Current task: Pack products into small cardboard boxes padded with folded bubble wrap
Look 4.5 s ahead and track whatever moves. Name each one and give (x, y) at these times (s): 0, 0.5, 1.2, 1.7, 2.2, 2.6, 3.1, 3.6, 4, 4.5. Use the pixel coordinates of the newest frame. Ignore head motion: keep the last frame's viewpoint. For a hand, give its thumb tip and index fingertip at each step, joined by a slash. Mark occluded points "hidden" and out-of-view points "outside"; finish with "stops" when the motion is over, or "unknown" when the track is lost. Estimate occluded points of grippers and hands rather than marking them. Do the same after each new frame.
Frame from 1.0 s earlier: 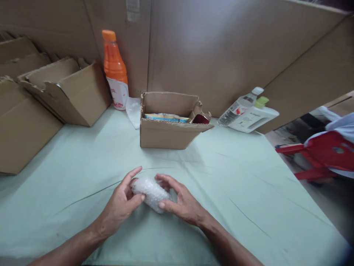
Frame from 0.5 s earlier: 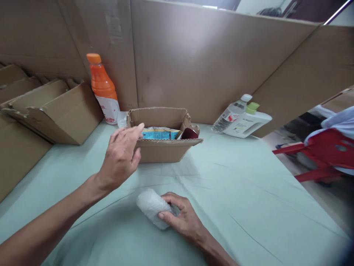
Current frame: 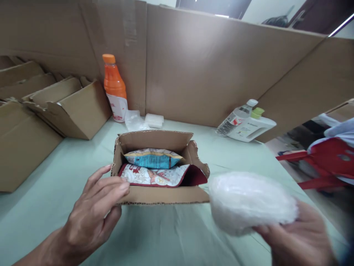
bubble-wrapped product: (252, 203) (147, 165) (158, 166) (158, 166) (101, 166) (30, 143) (16, 145) stops
small open cardboard box with snack packets: (159, 171) (157, 175) (155, 170) (160, 164) (110, 167) (34, 155) (26, 153) stops
left hand: (116, 193)/(133, 187) (112, 197)/(118, 183) (102, 197)/(77, 175) (129, 174)/(127, 157) (71, 201)/(68, 183) (25, 195)/(6, 187) (38, 199)/(27, 191) (67, 218)/(69, 204) (65, 217)/(72, 205) (60, 219)/(68, 207)
right hand: (240, 210)/(231, 188) (159, 166)/(160, 169) (199, 156)/(192, 146) (183, 184)/(184, 179) (141, 174)/(143, 169) (83, 160)/(87, 139) (85, 167)/(82, 146) (96, 196)/(94, 182) (109, 194)/(109, 180) (110, 193)/(110, 180)

